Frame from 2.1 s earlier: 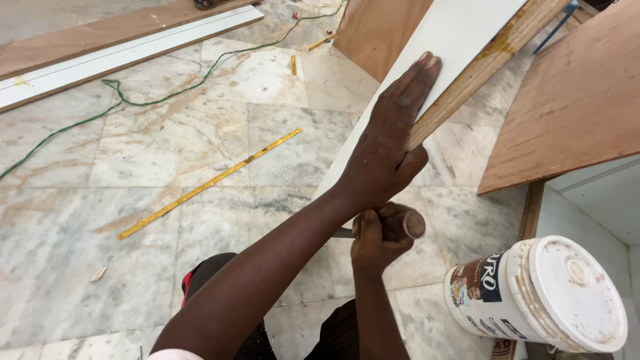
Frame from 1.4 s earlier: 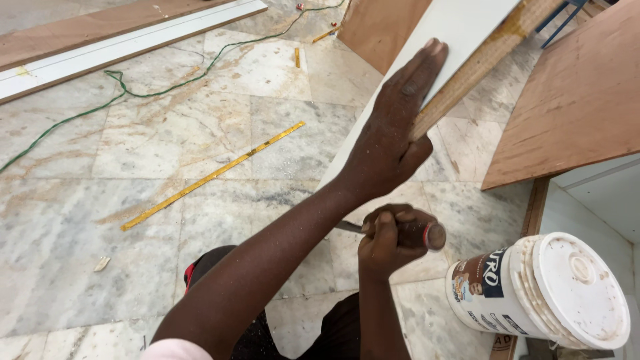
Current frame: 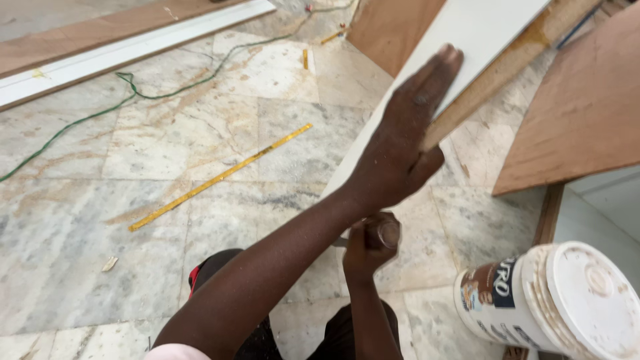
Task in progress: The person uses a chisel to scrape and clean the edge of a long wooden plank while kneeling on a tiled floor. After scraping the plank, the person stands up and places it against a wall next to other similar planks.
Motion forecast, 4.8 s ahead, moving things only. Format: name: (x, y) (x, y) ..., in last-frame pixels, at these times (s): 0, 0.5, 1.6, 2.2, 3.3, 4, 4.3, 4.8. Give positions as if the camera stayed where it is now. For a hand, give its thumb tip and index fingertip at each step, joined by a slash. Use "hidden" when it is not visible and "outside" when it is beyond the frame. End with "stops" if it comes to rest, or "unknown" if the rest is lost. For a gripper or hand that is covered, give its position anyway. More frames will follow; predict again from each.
long white laminated wooden plank: (440, 80) (438, 84) (281, 153) (120, 274) (187, 312) (203, 297) (203, 285) (233, 248)
wide chisel with wooden handle: (365, 238) (388, 244) (312, 267) (301, 271) (283, 272) (317, 281) (296, 270) (212, 299)
left hand: (428, 145)/(448, 64) (426, 143)/(451, 69) (304, 178)/(238, 96) (33, 305)/outside outside (197, 314)/(213, 283) (193, 305)/(210, 268) (201, 283)/(204, 255)
right hand: (360, 217)/(372, 214) (383, 227)/(400, 230) (302, 265)/(314, 251) (283, 263)/(288, 247) (264, 272)/(263, 261) (305, 280)/(315, 270) (291, 290)/(291, 271) (194, 341)/(213, 302)

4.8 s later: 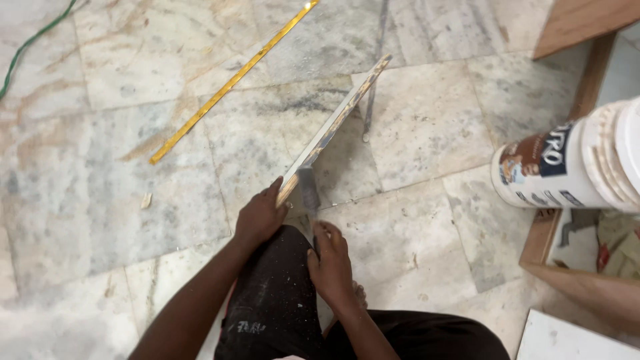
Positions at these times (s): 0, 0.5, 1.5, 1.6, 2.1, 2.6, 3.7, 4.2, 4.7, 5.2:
long white laminated wooden plank: (305, 165) (295, 162) (292, 157) (290, 155) (286, 167) (290, 166) (258, 235) (271, 224) (330, 167) (331, 132)
wide chisel with wooden handle: (313, 215) (286, 231) (283, 219) (281, 220) (296, 196) (331, 155) (373, 117) (375, 114) (352, 120) (348, 120)
left hand: (288, 204)/(279, 178) (275, 204)/(273, 180) (271, 188)/(269, 170) (270, 185)/(268, 168) (278, 197)/(269, 172) (274, 196)/(269, 178) (302, 197)/(296, 183) (300, 192)/(301, 178) (311, 210)/(305, 189) (304, 208)/(303, 172)
right hand: (312, 251)/(316, 217) (276, 260)/(294, 228) (275, 247)/(287, 220) (274, 245)/(287, 217) (289, 221)/(301, 198) (316, 161)/(333, 156) (349, 121)/(373, 110) (354, 120)/(377, 111) (334, 126)/(351, 120) (325, 138)/(347, 127)

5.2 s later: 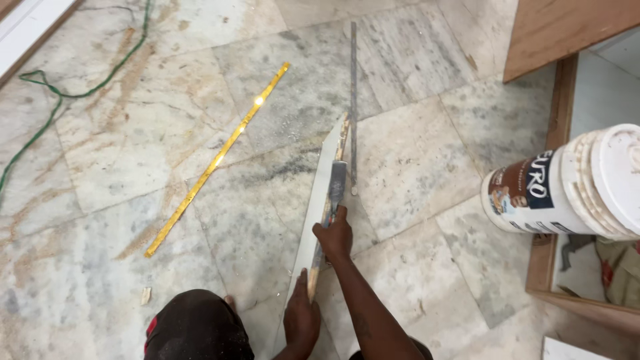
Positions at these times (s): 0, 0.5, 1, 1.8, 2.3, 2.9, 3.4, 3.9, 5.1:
long white laminated wooden plank: (318, 225) (323, 233) (329, 239) (319, 251) (321, 256) (343, 265) stops
wide chisel with wooden handle: (335, 202) (331, 202) (332, 202) (332, 282) (323, 312) (322, 309) (325, 307) (322, 303) (325, 302)
left hand: (309, 303)/(301, 266) (309, 306)/(302, 269) (312, 300)/(302, 262) (313, 301)/(299, 263) (314, 296)/(302, 265) (326, 302)/(317, 269) (330, 298)/(319, 264) (327, 289)/(316, 256) (327, 296)/(320, 264)
right hand: (316, 226)/(336, 208) (317, 228)/(336, 211) (316, 219)/(335, 212) (327, 296)/(334, 280) (321, 341)/(330, 311) (324, 337)/(330, 311) stops

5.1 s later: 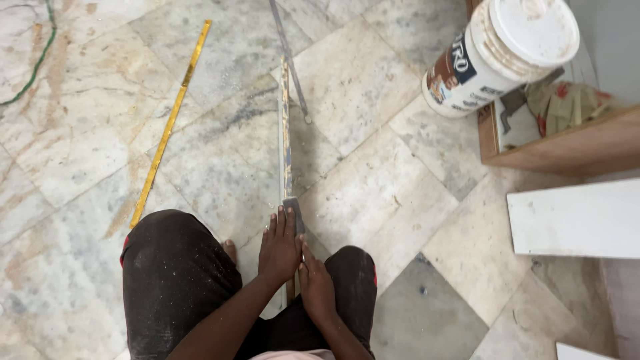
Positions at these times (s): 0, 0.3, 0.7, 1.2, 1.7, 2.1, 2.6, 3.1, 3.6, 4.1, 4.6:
wide chisel with wooden handle: (299, 241) (299, 239) (303, 242) (302, 228) (300, 232) (297, 216) (300, 228) (298, 214) (296, 215) (296, 219) (294, 205)
left hand: (300, 236)/(288, 210) (299, 229)/(284, 204) (305, 238)/(289, 213) (300, 227)/(290, 201) (300, 231)/(288, 206) (296, 214)/(285, 190) (300, 224)/(287, 199) (297, 205)/(284, 180) (296, 213)/(284, 186) (296, 220)/(291, 196) (298, 225)/(292, 203)
right hand: (302, 267)/(305, 245) (301, 265)/(304, 244) (305, 269)/(307, 244) (303, 259)/(307, 237) (302, 252)/(302, 230) (299, 243)/(303, 224) (304, 249)/(305, 225) (299, 238)/(302, 222) (302, 237)/(302, 216) (301, 247)/(304, 228) (301, 233)/(300, 217)

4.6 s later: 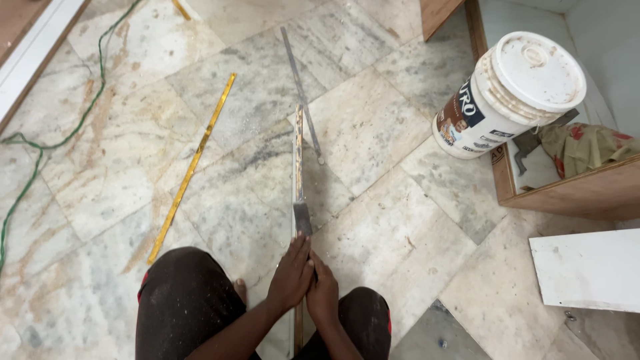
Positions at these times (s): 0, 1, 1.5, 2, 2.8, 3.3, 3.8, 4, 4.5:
left hand: (310, 262)/(305, 240) (324, 267)/(304, 240) (324, 265)/(304, 236) (323, 276)/(304, 251) (326, 268)/(308, 241) (320, 246)/(302, 226) (322, 267)/(303, 245) (319, 252)/(301, 231) (323, 268)/(305, 246)

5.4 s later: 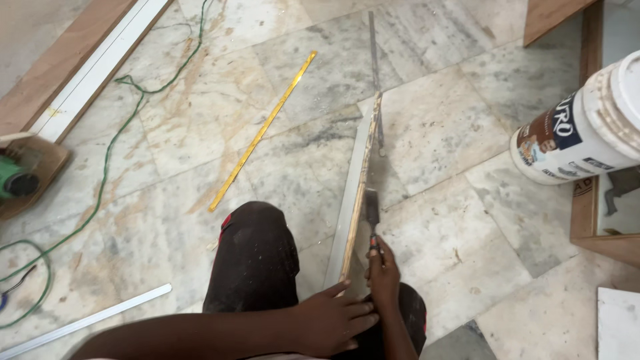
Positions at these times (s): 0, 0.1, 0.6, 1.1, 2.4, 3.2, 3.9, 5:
wide chisel with wooden handle: (374, 232) (374, 232) (374, 227) (362, 227) (371, 213) (369, 218) (376, 202) (377, 207)
left hand: (353, 346)/(372, 316) outside/(330, 339) (283, 235)/(291, 210) (364, 201)/(357, 200) (382, 241)/(367, 211) (386, 245)/(364, 213) (393, 222)/(372, 194) (394, 230)/(373, 200)
right hand: (374, 253)/(376, 240) (373, 251)/(375, 237) (374, 247)/(377, 234) (359, 247)/(364, 232) (363, 237)/(370, 225) (361, 248)/(370, 234) (378, 220)/(379, 211) (376, 232)/(378, 219)

